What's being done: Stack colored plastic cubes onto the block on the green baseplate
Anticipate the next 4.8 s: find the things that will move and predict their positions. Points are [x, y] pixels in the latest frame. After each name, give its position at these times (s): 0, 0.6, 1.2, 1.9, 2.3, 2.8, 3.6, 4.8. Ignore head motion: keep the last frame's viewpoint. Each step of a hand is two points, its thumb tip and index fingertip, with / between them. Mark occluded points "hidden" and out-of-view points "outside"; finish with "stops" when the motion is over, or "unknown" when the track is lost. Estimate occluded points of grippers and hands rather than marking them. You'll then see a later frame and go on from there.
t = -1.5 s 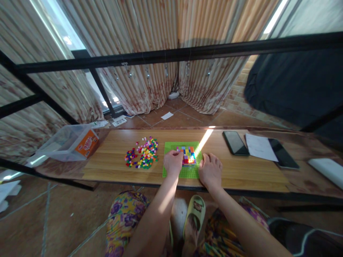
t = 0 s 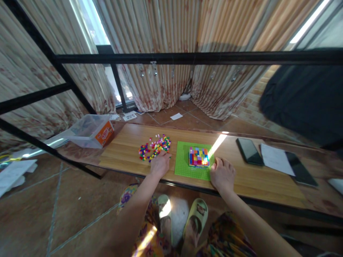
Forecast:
light pink plastic cube: hidden [180, 155] [194, 152] [193, 150] [192, 149] stops
left hand: [169, 159]/[171, 157] [179, 157]/[182, 156] [193, 155]/[196, 154] [194, 155]/[196, 156] [194, 157]/[195, 159] [186, 159]/[191, 153] [179, 161]/[180, 158] [193, 154]/[193, 145]

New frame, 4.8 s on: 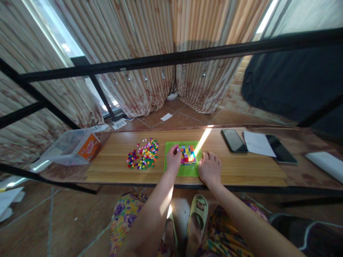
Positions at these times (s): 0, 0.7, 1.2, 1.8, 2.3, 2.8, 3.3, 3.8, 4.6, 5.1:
left hand: [181, 153]/[180, 144] [155, 167]/[153, 165] [153, 165]/[153, 166] [150, 164]/[152, 160] [150, 164]/[152, 160] [151, 163]/[151, 162] [149, 165]/[152, 161] [149, 163]/[151, 160] [151, 164]/[152, 160] [155, 164]/[154, 163]

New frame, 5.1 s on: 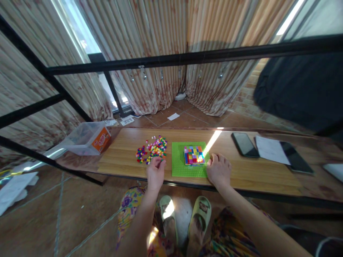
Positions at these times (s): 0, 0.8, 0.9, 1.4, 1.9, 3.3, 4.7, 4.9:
dark green plastic cube: [161, 160] [187, 150] [187, 150] [186, 149] hidden hidden hidden hidden
teal plastic cube: hidden hidden hidden hidden hidden [160, 162] [186, 151] [186, 150]
left hand: [164, 160]/[163, 160] [186, 153]/[188, 152] [187, 153]/[189, 153] [184, 154]/[186, 149] [186, 152]/[184, 148] [162, 164]/[163, 161] [186, 153]/[187, 151] [186, 153]/[187, 151]

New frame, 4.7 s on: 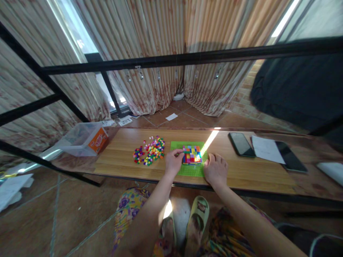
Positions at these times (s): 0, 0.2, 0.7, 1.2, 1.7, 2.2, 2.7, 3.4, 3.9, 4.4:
red plastic cube: hidden hidden hidden hidden hidden hidden hidden [144, 163] [169, 163] [188, 151]
left hand: [183, 154]/[185, 152] [183, 153]/[184, 151] [183, 153]/[184, 151] [182, 151]/[183, 150] [184, 150]/[184, 150] [184, 149]/[185, 150] [152, 166]/[153, 162] [146, 166]/[147, 164] [169, 165]/[171, 164] [188, 155]/[190, 155]

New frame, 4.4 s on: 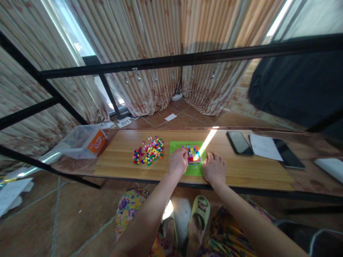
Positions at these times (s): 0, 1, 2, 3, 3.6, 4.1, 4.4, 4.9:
left hand: [186, 155]/[188, 155] [186, 153]/[188, 151] [187, 156]/[190, 155] [150, 166]/[150, 165] [153, 165]/[152, 163] [151, 163]/[152, 160] [149, 163]/[151, 161] [155, 164]/[156, 161]

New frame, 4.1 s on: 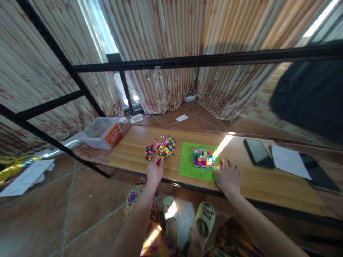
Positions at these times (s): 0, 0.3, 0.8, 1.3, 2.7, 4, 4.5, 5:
left hand: [162, 161]/[163, 158] [160, 160]/[162, 158] [167, 162]/[166, 159] [169, 162]/[165, 158] [157, 150]/[160, 150] [192, 156]/[195, 157] [198, 157]/[200, 156] [198, 156]/[200, 156]

